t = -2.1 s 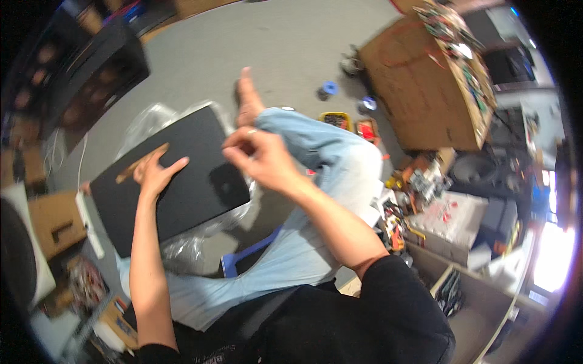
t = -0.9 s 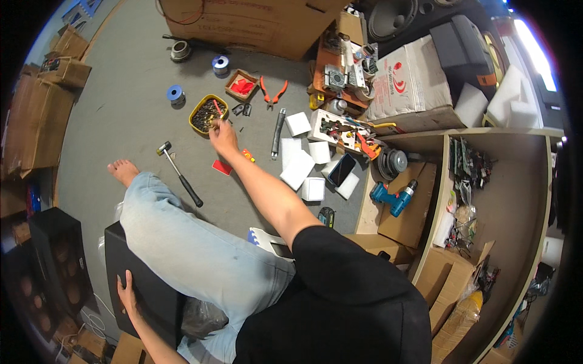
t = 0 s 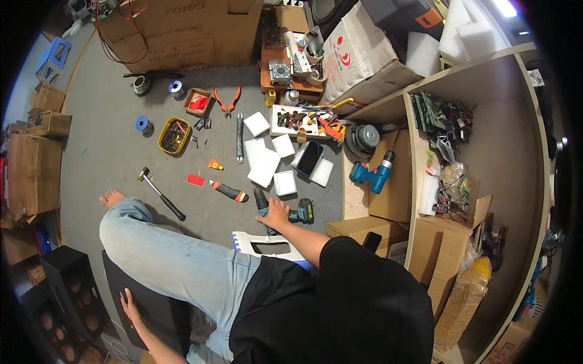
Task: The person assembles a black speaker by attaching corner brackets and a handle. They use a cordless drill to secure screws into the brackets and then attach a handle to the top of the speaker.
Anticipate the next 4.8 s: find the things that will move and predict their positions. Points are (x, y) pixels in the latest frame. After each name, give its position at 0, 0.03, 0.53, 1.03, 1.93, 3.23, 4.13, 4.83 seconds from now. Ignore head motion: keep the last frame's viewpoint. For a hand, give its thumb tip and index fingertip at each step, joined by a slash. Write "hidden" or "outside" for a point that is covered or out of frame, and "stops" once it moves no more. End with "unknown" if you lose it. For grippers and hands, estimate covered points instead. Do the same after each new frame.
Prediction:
dark teal and black cordless drill: (284, 213) (284, 213) (297, 213) (297, 210) (298, 207) (281, 211) (294, 215) (294, 215)
left hand: (125, 288)/(121, 290) (125, 288)/(121, 289) (127, 288)/(122, 294) (126, 288)/(121, 291) (130, 296)/(122, 299) (172, 293)/(147, 295) (157, 298)/(151, 301) (158, 296)/(152, 301)
right hand: (259, 218)/(270, 200) (259, 219)/(270, 200) (274, 220)/(282, 199) (275, 221)/(281, 199) (277, 218)/(286, 196) (273, 218)/(280, 202) outside outside

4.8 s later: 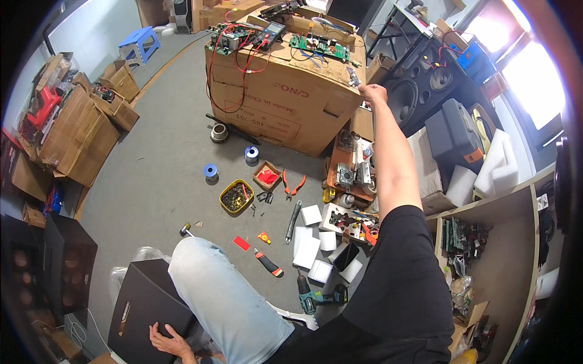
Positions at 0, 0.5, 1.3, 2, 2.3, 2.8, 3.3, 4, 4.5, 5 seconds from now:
left hand: (165, 325)/(155, 325) (162, 325)/(154, 326) (177, 331)/(174, 324) (203, 333)/(206, 330) (198, 307)/(198, 303) (185, 296)/(183, 291) (182, 300)/(181, 295) (179, 301)/(178, 295) stops
right hand: (359, 88)/(363, 90) (360, 91)/(363, 91) (205, 305)/(200, 298) (146, 306)/(141, 299) (116, 297)/(113, 289) (130, 293)/(126, 287) (126, 290)/(123, 286) (130, 287)/(126, 282) stops

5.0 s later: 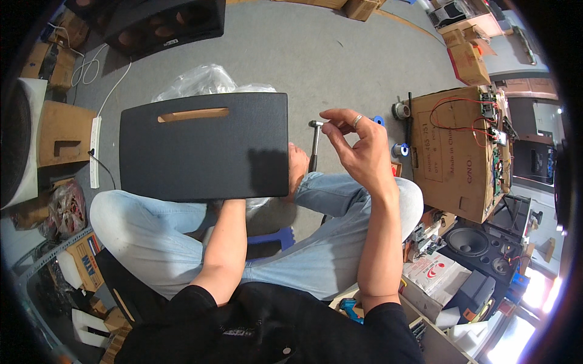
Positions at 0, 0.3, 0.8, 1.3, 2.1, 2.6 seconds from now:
left hand: (233, 158)/(241, 153) (232, 158)/(240, 154) (231, 158)/(240, 154) (217, 164)/(227, 161) (288, 158)/(278, 155) (256, 156)/(248, 153)
right hand: (327, 128)/(327, 116) (331, 128)/(329, 112) (361, 121)/(361, 105) (375, 180)/(375, 179) (360, 162)/(362, 162) (386, 155)/(385, 156)

